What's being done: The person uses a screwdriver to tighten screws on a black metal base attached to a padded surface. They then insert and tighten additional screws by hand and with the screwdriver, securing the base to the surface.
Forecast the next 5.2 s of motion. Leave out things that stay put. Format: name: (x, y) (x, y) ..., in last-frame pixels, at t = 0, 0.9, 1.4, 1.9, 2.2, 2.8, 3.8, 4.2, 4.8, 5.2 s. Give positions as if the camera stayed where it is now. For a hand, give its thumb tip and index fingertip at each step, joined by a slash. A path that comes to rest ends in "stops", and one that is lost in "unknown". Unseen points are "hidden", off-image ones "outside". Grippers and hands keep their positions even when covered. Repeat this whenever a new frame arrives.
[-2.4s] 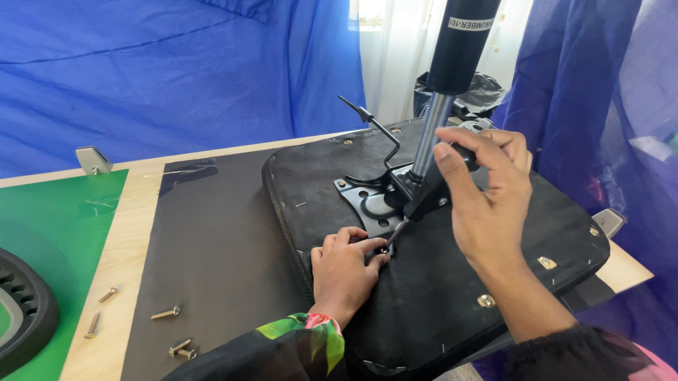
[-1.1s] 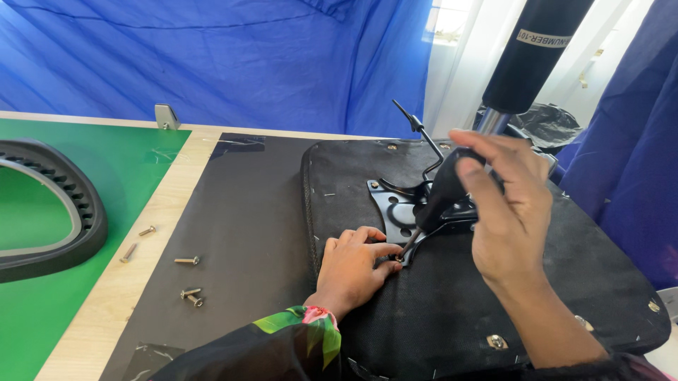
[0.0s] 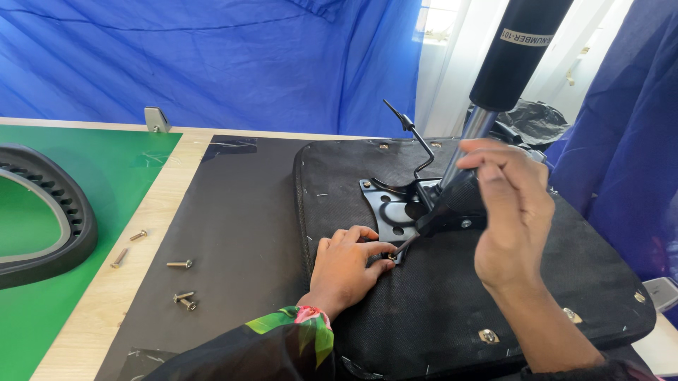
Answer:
black-handled screwdriver: (441, 210) (440, 206) (440, 206) (439, 205) (442, 206) (442, 208) (439, 208) (436, 208) (432, 199) (431, 202)
right hand: (477, 176)/(459, 155) (474, 175)/(461, 151) (469, 174)/(467, 148) (472, 172)/(472, 147) (477, 176)/(478, 149) (487, 180)/(478, 150) (459, 167)/(459, 153) (461, 170)/(448, 152) (455, 161)/(446, 137) (449, 163)/(443, 145)

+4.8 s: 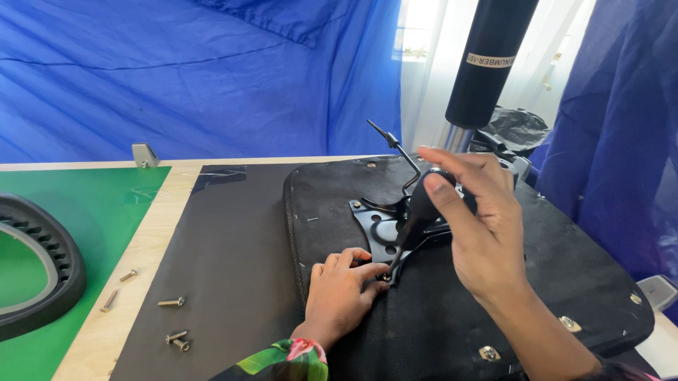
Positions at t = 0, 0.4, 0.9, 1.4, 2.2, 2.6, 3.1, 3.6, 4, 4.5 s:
right hand: (434, 183)/(423, 161) (428, 186)/(422, 168) (442, 191)/(425, 167) (444, 190)/(429, 168) (425, 191)/(410, 168) (433, 192)/(423, 165) (446, 190)/(432, 168) (433, 194)/(425, 170) (434, 191)/(424, 169) (428, 199)/(449, 154)

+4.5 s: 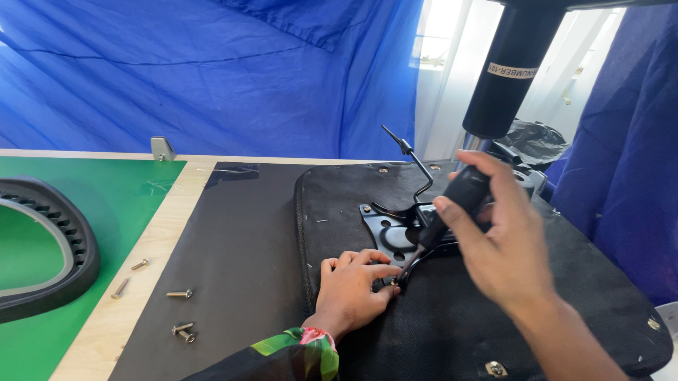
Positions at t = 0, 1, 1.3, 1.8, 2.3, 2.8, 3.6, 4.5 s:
black-handled screwdriver: (438, 224) (407, 251) stops
right hand: (443, 200)/(466, 157) (425, 282)/(434, 262) (421, 283)/(430, 262) stops

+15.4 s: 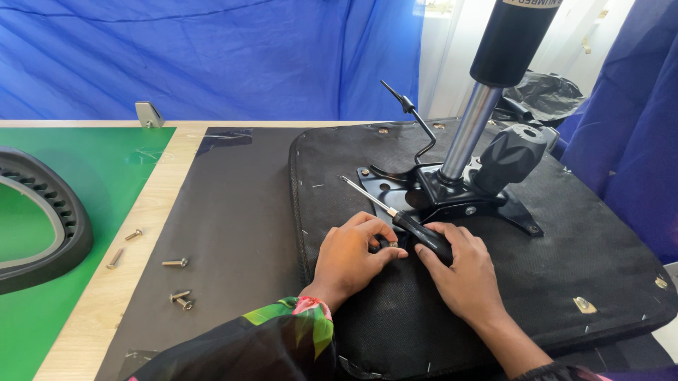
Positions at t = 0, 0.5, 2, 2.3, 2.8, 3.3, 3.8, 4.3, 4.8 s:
black-handled screwdriver: (400, 218) (400, 217) (400, 223) (422, 218) (487, 244) (502, 249) (496, 251) (493, 256) (493, 256)
left hand: (404, 255)/(390, 244) (406, 256)/(386, 246) (407, 253)/(379, 213) (406, 252)/(373, 209) (406, 251)/(378, 217) (404, 251)/(379, 221) (404, 251)/(386, 227) (405, 249)/(388, 235) (407, 255)/(392, 240)
right hand: (420, 248)/(428, 230) (420, 248)/(428, 228) (420, 249)/(437, 237) (438, 245)/(453, 238) (517, 264)/(523, 256) (532, 266)/(534, 258) (524, 264)/(527, 264) (512, 271)/(522, 276) (512, 272)/(524, 277)

